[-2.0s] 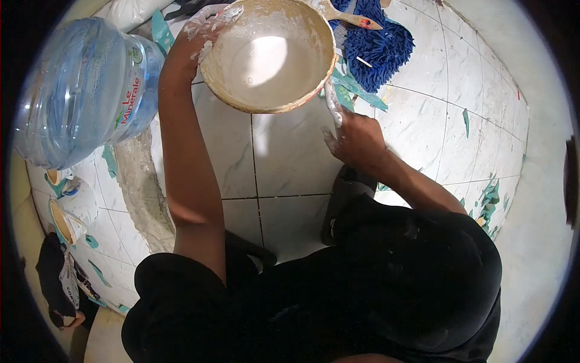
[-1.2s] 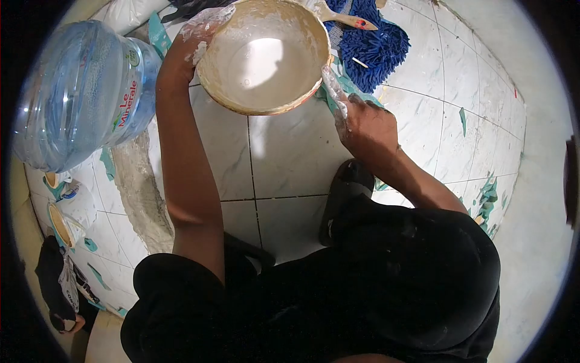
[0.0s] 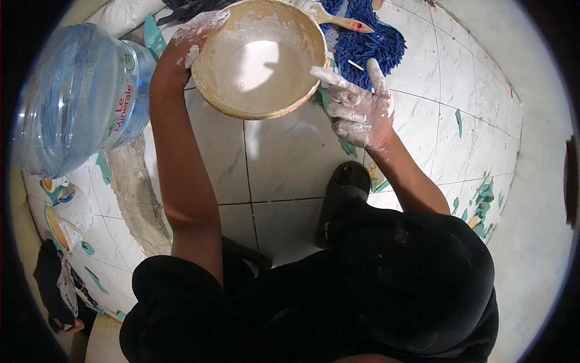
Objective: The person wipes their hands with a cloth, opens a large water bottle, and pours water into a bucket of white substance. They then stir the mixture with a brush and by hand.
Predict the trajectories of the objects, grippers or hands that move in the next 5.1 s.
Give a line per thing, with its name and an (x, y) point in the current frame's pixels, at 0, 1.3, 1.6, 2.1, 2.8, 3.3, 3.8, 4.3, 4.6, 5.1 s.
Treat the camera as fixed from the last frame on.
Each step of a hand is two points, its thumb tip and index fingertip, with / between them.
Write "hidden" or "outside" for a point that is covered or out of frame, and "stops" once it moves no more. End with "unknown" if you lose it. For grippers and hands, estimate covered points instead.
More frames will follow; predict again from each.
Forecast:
bucket of white mixture: (259, 60) (260, 58) (260, 60) (260, 62) (272, 64) stops
left hand: (194, 43)/(209, 28) (203, 43)/(205, 31) (207, 59)/(206, 38) (191, 39)/(204, 30) (210, 28)/(214, 10) (380, 90)/(391, 75) (374, 58)/(379, 45) (399, 88)/(401, 74) (399, 87)/(400, 72) (381, 77)/(387, 66)
right hand: (378, 59)/(309, 73) (330, 94)/(327, 57) (337, 79)/(337, 59) (341, 95)/(341, 82) (348, 117)/(340, 100) (359, 89)/(354, 78) (362, 92)/(360, 85) (355, 89)/(337, 67) (344, 85)/(327, 61) (342, 82)/(324, 57)

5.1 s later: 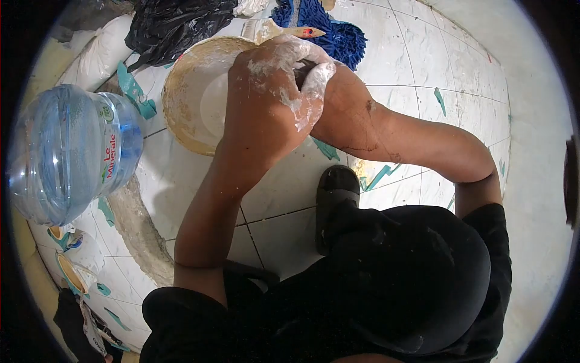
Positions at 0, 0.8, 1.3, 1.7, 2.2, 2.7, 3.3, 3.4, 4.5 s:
blue shaggy mop cloth: (330, 33) (330, 33) (330, 33) (330, 33) (330, 33) (317, 6) (302, 2) (302, 2) outside
left hand: (317, 81)/(319, 68) (315, 72)/(311, 57) (324, 67)/(323, 56) (371, 105)/(374, 78) (361, 123)/(372, 98) (396, 107)/(412, 94) (389, 80)/(404, 54) (388, 81)/(401, 59) (354, 36)/(355, 27)
right hand: (291, 95)/(269, 75) (291, 94)/(264, 77) (298, 89)/(291, 81) (304, 114)/(295, 102) (317, 85)/(315, 68) (317, 55)/(312, 42) (309, 48)/(307, 33) (310, 44)/(309, 29) (299, 49)/(300, 30)

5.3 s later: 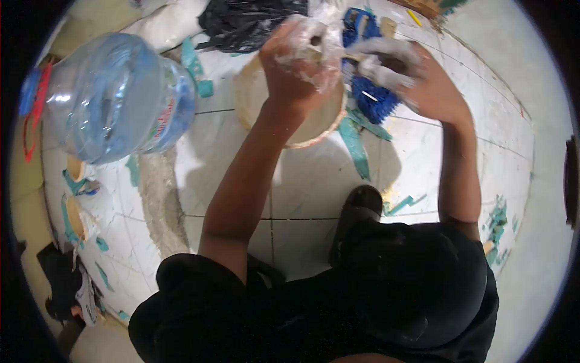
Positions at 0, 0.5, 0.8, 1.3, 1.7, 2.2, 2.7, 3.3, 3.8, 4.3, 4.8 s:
blue bottle cap: hidden hidden hidden hidden hidden hidden hidden hidden hidden (190, 16) (389, 58)
left hand: (340, 55)/(331, 38) (352, 59)/(356, 36) unknown
right hand: (373, 76)/(363, 53) (370, 70)/(367, 54) (364, 67)/(357, 46) (177, 33)/(156, 10) unknown

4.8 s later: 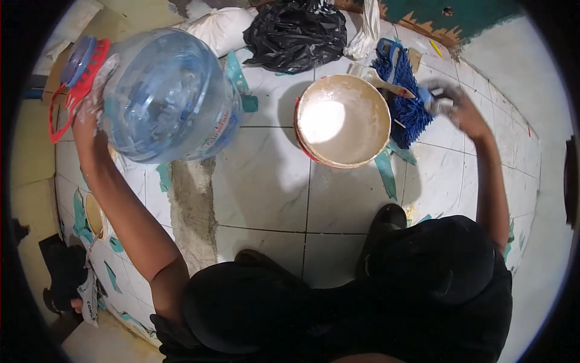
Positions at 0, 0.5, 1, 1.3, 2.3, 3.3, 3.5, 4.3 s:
bucket of white mixture: (343, 122) (343, 122) (343, 121) (343, 121) (341, 119) (381, 100) (381, 105) (377, 103)
large water bottle with red handle: (168, 95) (167, 97) (167, 108) (154, 116) (187, 84) (226, 76) (206, 76) (190, 78)
blue bottle cap: (426, 96) (392, 160) stops
left hand: (95, 81)/(103, 65) (94, 88)/(100, 79) (95, 94)/(100, 87) (103, 85)/(104, 74) (179, 55)/(148, 39) (236, 58)/(194, 21) (205, 56)/(166, 23) (176, 67)/(141, 18)
right hand: (429, 107)/(422, 91) (396, 163)/(403, 150) (382, 117)/(380, 116) (385, 108)/(382, 110) (377, 106)/(377, 102) (425, 92)/(426, 87) (423, 96)/(424, 92) (418, 90)/(417, 82)

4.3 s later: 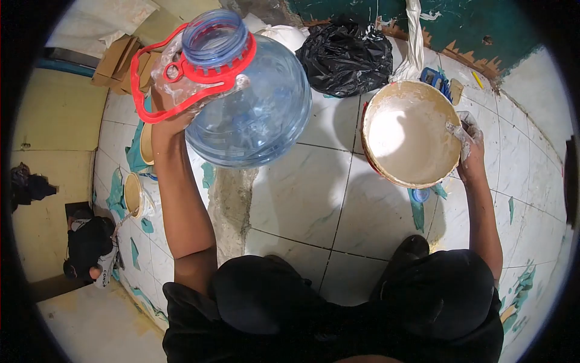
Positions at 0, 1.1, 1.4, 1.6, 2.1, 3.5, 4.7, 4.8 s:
bucket of white mixture: (412, 135) (420, 128) (429, 124) (432, 124) (423, 135) (404, 135) stops
large water bottle with red handle: (245, 100) (302, 108) (325, 111) (328, 108) (277, 99) (201, 110) (210, 108) (211, 109)
left hand: (233, 89)/(202, 40) (283, 110)/(244, 45) (310, 116)/(283, 45) (313, 111)/(289, 43) (255, 93)/(218, 41) (162, 95)/(144, 72) (120, 68)/(129, 55) (120, 69)/(130, 55)
right hand: (450, 125)/(450, 117) (470, 125)/(472, 118) (482, 125)/(482, 118) (484, 127)/(484, 121) (470, 135)/(470, 130) (440, 132)/(442, 126) stops

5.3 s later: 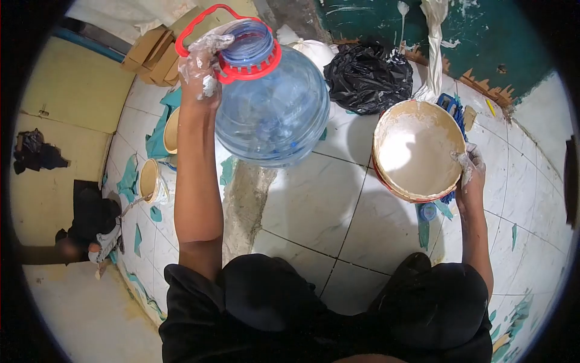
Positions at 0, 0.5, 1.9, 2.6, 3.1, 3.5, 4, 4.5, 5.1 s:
bucket of white mixture: (420, 151) (421, 150) (445, 179) (447, 196) (452, 205) (453, 213) (453, 219) (451, 223) (452, 229)
large water bottle with red handle: (268, 103) (295, 106) (391, 152) (418, 167) (428, 176) (430, 179) (430, 180) (430, 184) (429, 188)
left hand: (208, 41)/(219, 31) (265, 37)/(277, 26) (424, 120)/(428, 98) (454, 169)/(452, 148) (457, 194)/(459, 186) (458, 209)/(458, 191) (450, 217)/(455, 208) (454, 224)/(456, 205) (452, 229)/(456, 213)
right hand: (456, 155)/(459, 148) (462, 153)/(463, 147) (483, 181)/(484, 176) (480, 200)/(482, 195) (481, 212)/(483, 206) (479, 219)/(482, 215) (476, 225)/(479, 220) (474, 230)/(477, 225) (474, 237)/(478, 233)

